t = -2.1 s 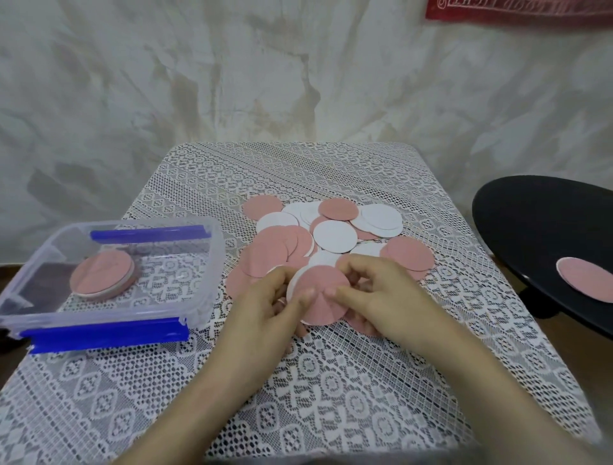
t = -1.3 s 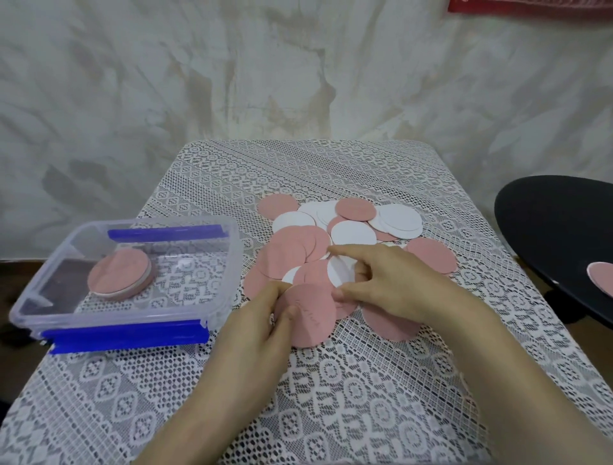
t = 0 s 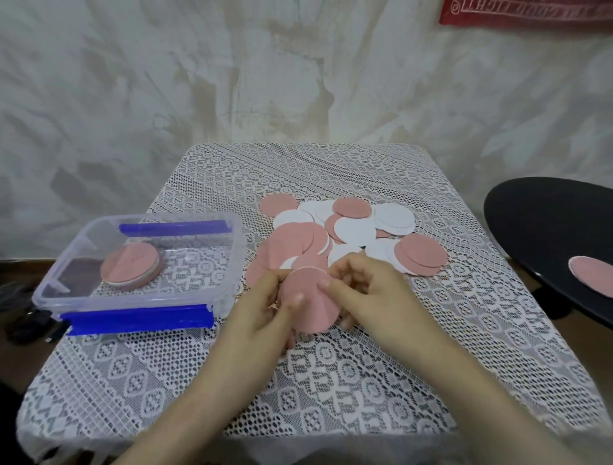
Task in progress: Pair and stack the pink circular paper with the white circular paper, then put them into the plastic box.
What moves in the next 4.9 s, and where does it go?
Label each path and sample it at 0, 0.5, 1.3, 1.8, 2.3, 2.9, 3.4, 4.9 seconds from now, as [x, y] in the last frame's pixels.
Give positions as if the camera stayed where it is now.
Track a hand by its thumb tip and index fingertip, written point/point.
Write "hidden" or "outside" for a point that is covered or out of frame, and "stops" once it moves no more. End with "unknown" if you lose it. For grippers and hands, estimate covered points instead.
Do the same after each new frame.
pink and white paper circle stack: [309, 299] [322, 312] [304, 300] [223, 272] [144, 261] [148, 266] [145, 267] [130, 260]
left hand: [301, 292]/[313, 283] [311, 315]/[322, 309] [295, 302]/[298, 303] [198, 268]/[215, 261] [68, 252]/[75, 240] [63, 260]/[65, 231] [66, 266]/[63, 231] [222, 213]/[213, 202]
right hand: [322, 280]/[328, 287] [327, 326]/[326, 321] [312, 312]/[325, 318] [241, 271]/[226, 263] [161, 248]/[147, 249] [153, 250]/[149, 242] [132, 296]/[143, 263] [250, 210]/[260, 205]

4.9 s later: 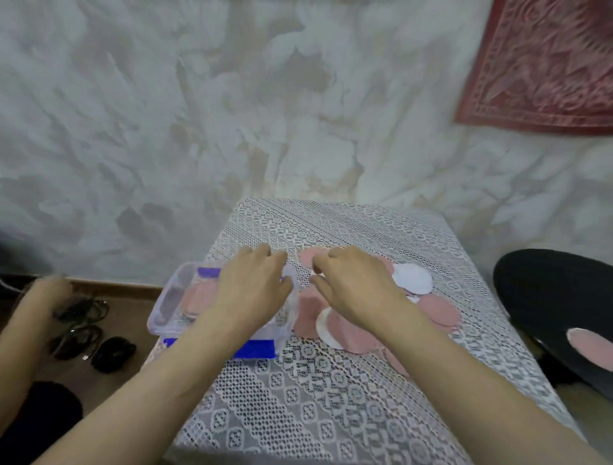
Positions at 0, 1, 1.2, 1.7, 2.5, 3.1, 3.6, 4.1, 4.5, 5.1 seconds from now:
pink paper circle: [440, 310] [438, 310] [437, 313] [408, 315] [416, 326] [372, 339] [367, 329] [372, 329] hidden hidden
pink paper circle: hidden hidden hidden hidden hidden [417, 314] [418, 322] [403, 331] [382, 326] [376, 323]
white paper circle: hidden [400, 317] [400, 317] [400, 317] [400, 317] [400, 317] [400, 317] [405, 319] [410, 320] [416, 322]
left hand: [290, 269]/[281, 258] [373, 317]/[367, 303] [371, 332]/[367, 321] [369, 324]/[368, 308] [402, 335]/[385, 299] [379, 325]/[370, 330] [370, 314]/[367, 325] [379, 314]/[380, 329] [379, 319]/[382, 319] [369, 313]/[368, 309]
right hand: [313, 270]/[319, 265] [430, 316]/[427, 308] [419, 325]/[421, 320] [413, 309]/[406, 296] [425, 312]/[430, 312] [410, 318]/[407, 305] [411, 316]/[428, 311] [402, 325]/[406, 324] [401, 314]/[400, 328] [416, 312]/[425, 310]

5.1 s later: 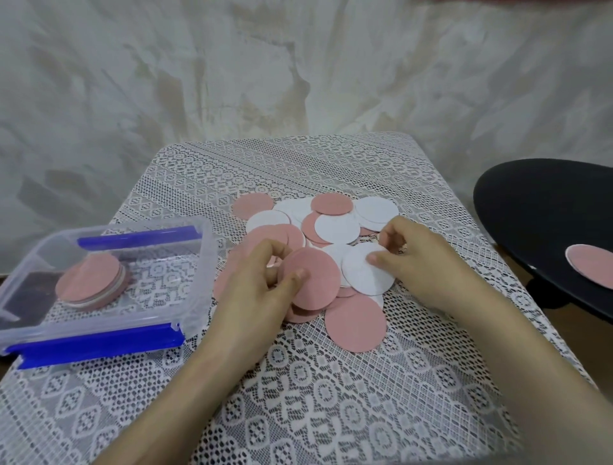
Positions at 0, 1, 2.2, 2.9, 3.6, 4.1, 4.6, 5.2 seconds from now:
white paper circle: [368, 268] [285, 340] [203, 301] [55, 271] [58, 273] [73, 274] [77, 274] [82, 274]
left hand: [302, 266]/[297, 262] [292, 318]/[296, 317] [222, 289]/[235, 277] outside/[7, 262] outside [2, 282]/[8, 256] [108, 249]/[100, 241] [303, 269]/[297, 268]
right hand: [368, 254]/[380, 250] [296, 326]/[307, 328] [249, 283]/[244, 273] [103, 252]/[98, 251] [72, 300]/[85, 264] [77, 303]/[94, 267] [148, 242]/[157, 229] [334, 263]/[338, 248]

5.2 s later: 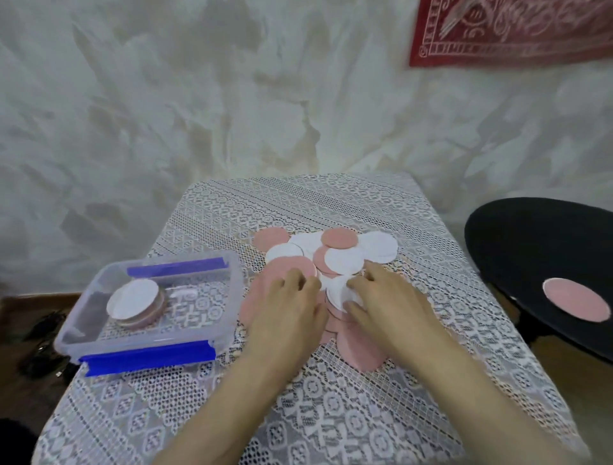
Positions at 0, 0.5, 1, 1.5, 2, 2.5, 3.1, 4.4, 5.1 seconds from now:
white paper circle: [343, 292] [352, 293] [349, 311] [316, 322] [311, 318] [308, 323] hidden hidden hidden
white paper circle: hidden hidden hidden [340, 295] [357, 296] [336, 320] [311, 315] [299, 326] hidden
pink paper circle: hidden hidden hidden hidden [348, 317] [349, 311] [351, 303] [325, 327] [318, 331]
left hand: [319, 298]/[313, 296] [333, 316]/[321, 285] [333, 327]/[329, 297] [310, 313]/[305, 320] [304, 308]/[304, 311] [303, 305]/[318, 312] [300, 305]/[305, 309] [310, 316]/[326, 318] [307, 329]/[317, 321]
right hand: [344, 293]/[348, 280] [349, 303]/[358, 280] [352, 303]/[355, 307] [343, 297]/[347, 305] [357, 294]/[371, 287] [341, 316]/[333, 307] [352, 302]/[357, 282] [328, 326]/[330, 327] [330, 332]/[339, 342]

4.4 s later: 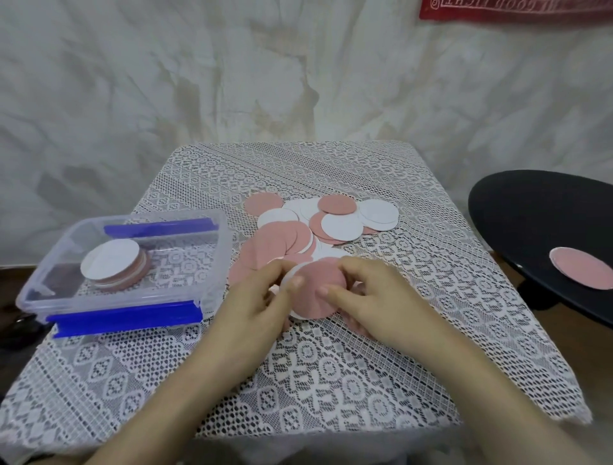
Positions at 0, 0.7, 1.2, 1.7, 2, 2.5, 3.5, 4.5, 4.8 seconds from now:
pink paper circle: [318, 289] [310, 293] [315, 291] [310, 306] [306, 303] [251, 283] [111, 265] [108, 257] [108, 257]
left hand: [301, 275]/[319, 278] [297, 291]/[309, 283] [305, 289]/[314, 287] [302, 305]/[307, 302] [296, 304]/[297, 306] [246, 286]/[242, 293] [32, 274]/[38, 239] [46, 263]/[50, 240] [126, 247]/[124, 242]
right hand: [320, 288]/[323, 290] [323, 295]/[332, 305] [327, 291]/[336, 295] [317, 311]/[338, 322] [308, 310]/[331, 318] [279, 282]/[274, 291] [129, 249]/[122, 245] [111, 258]/[126, 243] [144, 233]/[167, 221]

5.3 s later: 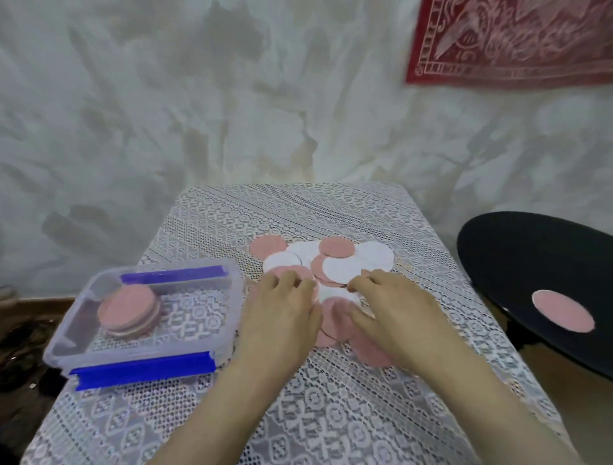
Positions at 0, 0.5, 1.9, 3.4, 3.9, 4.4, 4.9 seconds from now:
pink paper circle: [337, 316] [345, 315] [316, 325] hidden hidden hidden hidden
white paper circle: hidden hidden [350, 302] [327, 331] [322, 326] [328, 315] hidden
pink paper circle: [369, 349] [369, 349] [369, 349] [370, 329] [369, 316] [334, 344] [326, 348]
left hand: [315, 297]/[309, 295] [325, 317]/[318, 305] [310, 315]/[310, 322] [318, 322]/[328, 319] [313, 319]/[323, 315] [314, 323]/[333, 321] [317, 343]/[330, 327]
right hand: [342, 298]/[348, 285] [340, 316]/[350, 297] [351, 286]/[361, 291] [357, 324]/[362, 304] [365, 298]/[379, 303] [338, 329]/[345, 335] [336, 344]/[333, 343]

